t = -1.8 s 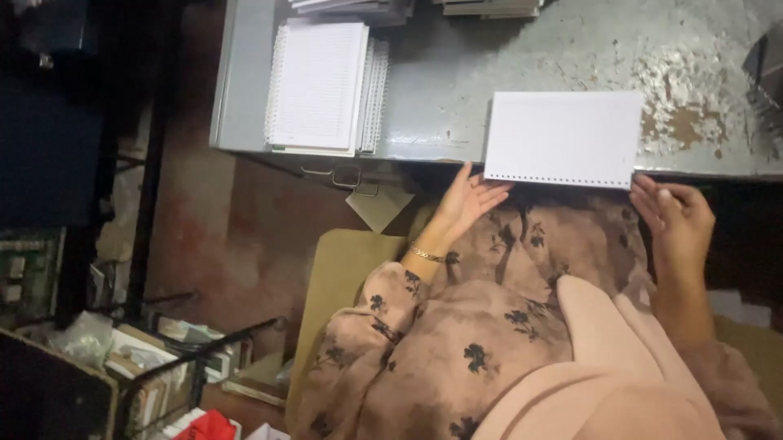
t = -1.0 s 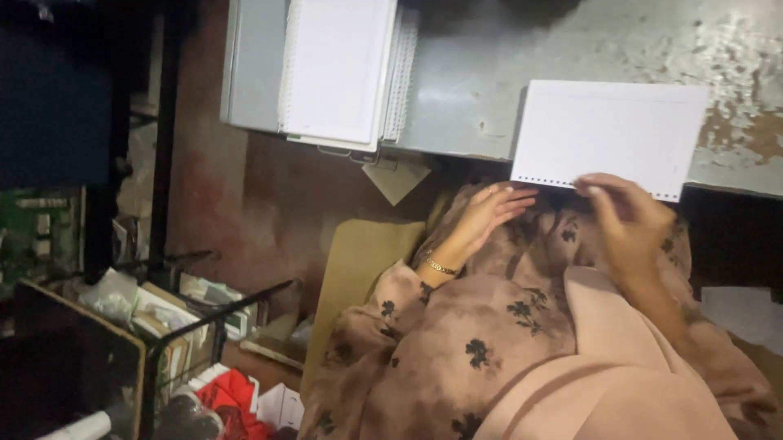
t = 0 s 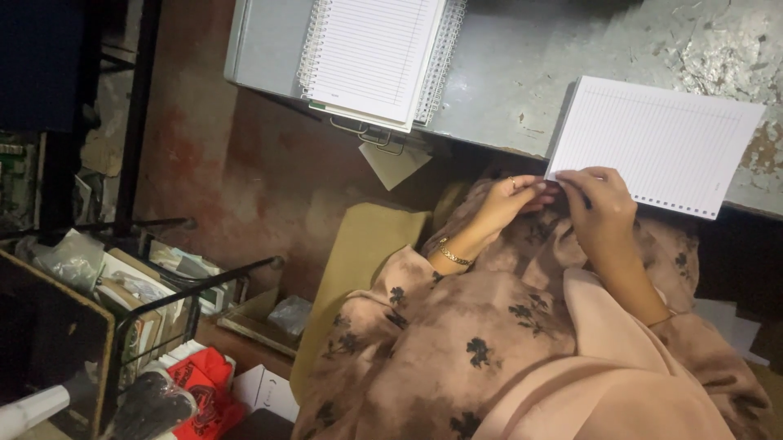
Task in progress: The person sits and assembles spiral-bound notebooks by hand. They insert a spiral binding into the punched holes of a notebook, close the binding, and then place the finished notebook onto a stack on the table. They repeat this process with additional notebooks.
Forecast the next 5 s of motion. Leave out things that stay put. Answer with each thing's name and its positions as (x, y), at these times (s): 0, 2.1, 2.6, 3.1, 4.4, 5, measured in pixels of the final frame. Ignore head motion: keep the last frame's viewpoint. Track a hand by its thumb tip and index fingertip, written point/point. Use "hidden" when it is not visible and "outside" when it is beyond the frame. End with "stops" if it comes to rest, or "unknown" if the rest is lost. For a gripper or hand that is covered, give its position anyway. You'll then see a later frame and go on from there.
white spiral wire binding: hidden hidden hidden outside (626, 247) (650, 259)
left hand: (541, 186)/(548, 178) (547, 191)/(556, 194) (536, 186)/(546, 187) (554, 185)/(569, 188) (566, 247)/(571, 228) (559, 237)/(562, 218)

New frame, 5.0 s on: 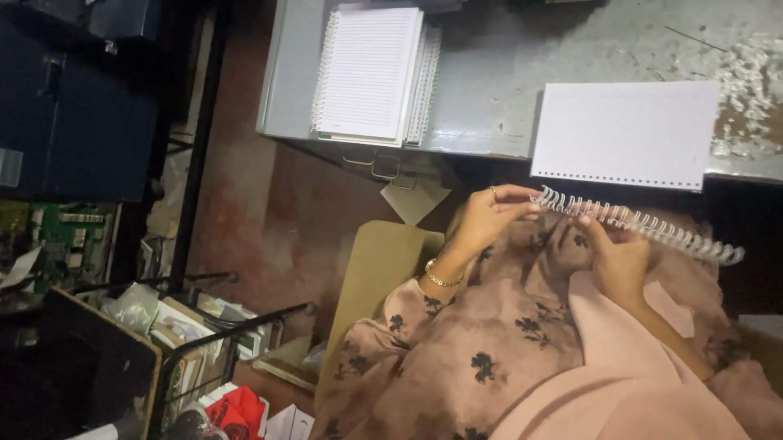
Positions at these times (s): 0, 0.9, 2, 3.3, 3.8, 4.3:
white spiral wire binding: (636, 224) (612, 190) (612, 186) (587, 181) (592, 181) (599, 187)
left hand: (538, 209)/(540, 193) (529, 159)/(532, 176) (537, 163)/(542, 170) (539, 162)/(542, 173) (538, 162)/(539, 172) (543, 169)/(542, 178)
right hand: (584, 217)/(587, 230) (536, 187)/(556, 187) (540, 175)/(563, 183) (537, 175)/(541, 182) (536, 170)/(536, 179) (539, 171)/(544, 180)

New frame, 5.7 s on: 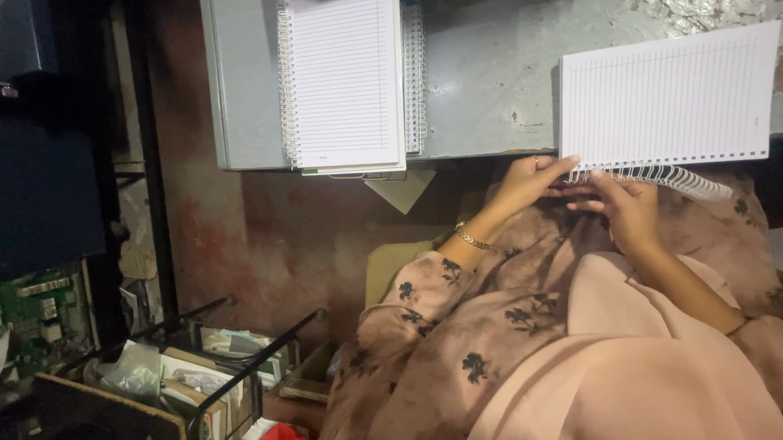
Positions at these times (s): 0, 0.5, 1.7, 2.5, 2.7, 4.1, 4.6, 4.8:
white spiral wire binding: (652, 175) (656, 175) (641, 172) (662, 174) stops
left hand: (577, 159)/(575, 174) (576, 158)/(576, 171) (591, 166)/(576, 178) (591, 164)/(588, 170) (593, 164)/(589, 169) (591, 162)/(580, 176) (594, 162)/(582, 170) (610, 169)/(598, 184)
right hand: (591, 172)/(577, 181) (593, 170)/(580, 178) (610, 185)/(602, 185) (613, 174)/(611, 180) (611, 171)/(609, 183) (595, 168)/(592, 184) (610, 172)/(597, 179) (622, 170)/(610, 177)

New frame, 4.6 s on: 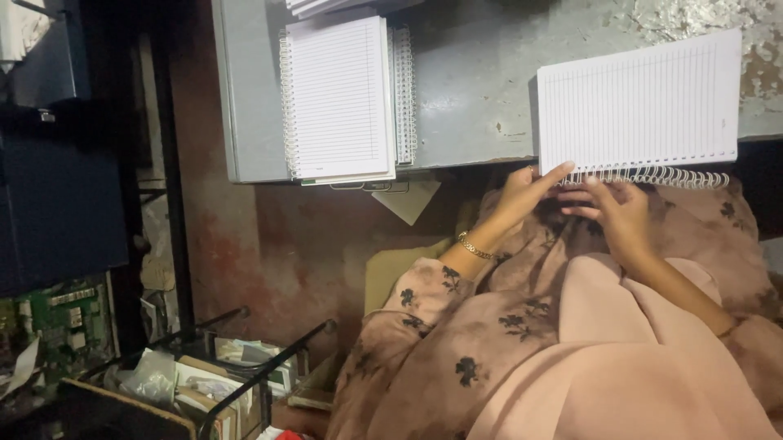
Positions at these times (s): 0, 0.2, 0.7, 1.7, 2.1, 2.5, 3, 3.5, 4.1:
left hand: (571, 167)/(562, 175) (586, 173)/(576, 188) (588, 166)/(574, 188) (614, 164)/(607, 180) (615, 164)/(608, 182) (634, 163)/(626, 182) (644, 160)/(635, 175) (668, 162)/(664, 176) (672, 160)/(672, 174)
right hand: (586, 176)/(576, 183) (598, 174)/(589, 181) (598, 169)/(586, 181) (622, 171)/(614, 177) (623, 164)/(613, 176) (653, 164)/(640, 177) (651, 159)/(641, 181) (673, 166)/(669, 181) (683, 165)/(671, 178)

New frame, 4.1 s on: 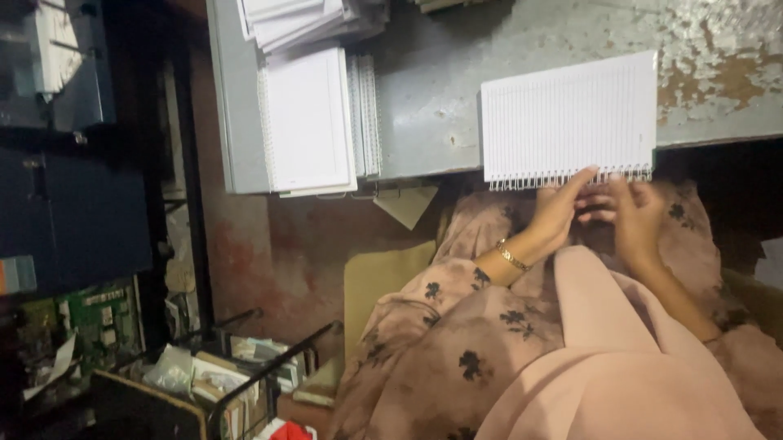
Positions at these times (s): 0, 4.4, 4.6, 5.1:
left hand: (595, 171)/(599, 183) (622, 171)/(634, 171) (616, 171)/(619, 170) (628, 176)/(623, 192)
right hand: (609, 175)/(602, 187) outside (716, 164)/(696, 184) (636, 186)/(626, 193)

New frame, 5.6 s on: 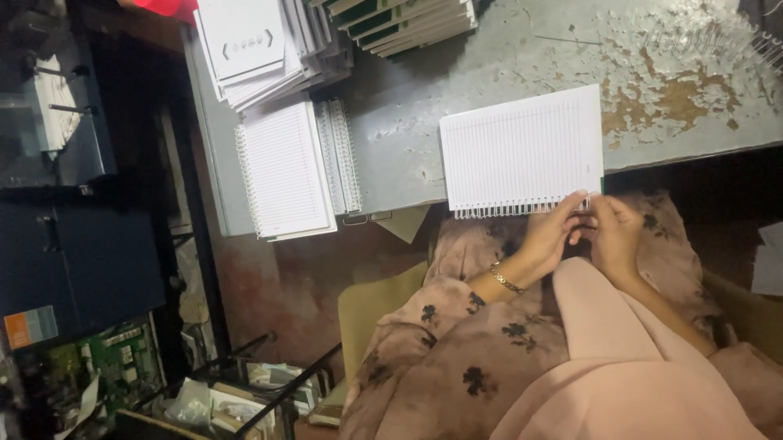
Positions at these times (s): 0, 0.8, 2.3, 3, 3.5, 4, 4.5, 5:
punched lined notebook: (522, 150) (526, 146) (567, 205) (532, 189) stops
white spiral wire binding: (525, 209) (528, 197) (568, 209) (472, 193) (469, 196) (472, 195) (472, 191) (472, 198)
left hand: (587, 195)/(590, 202) (587, 186)/(586, 198) (518, 237)/(519, 228) (484, 217)/(492, 208) (475, 253)/(477, 232) (476, 252)/(483, 240) (479, 249)/(487, 233) (475, 241)/(489, 233)
right hand: (591, 197)/(585, 209) (594, 188)/(588, 199) (681, 208)/(647, 198) (572, 214)/(571, 199) (539, 228)/(564, 197) (543, 224)/(567, 194) (544, 223)/(567, 195) (540, 231)/(567, 204)

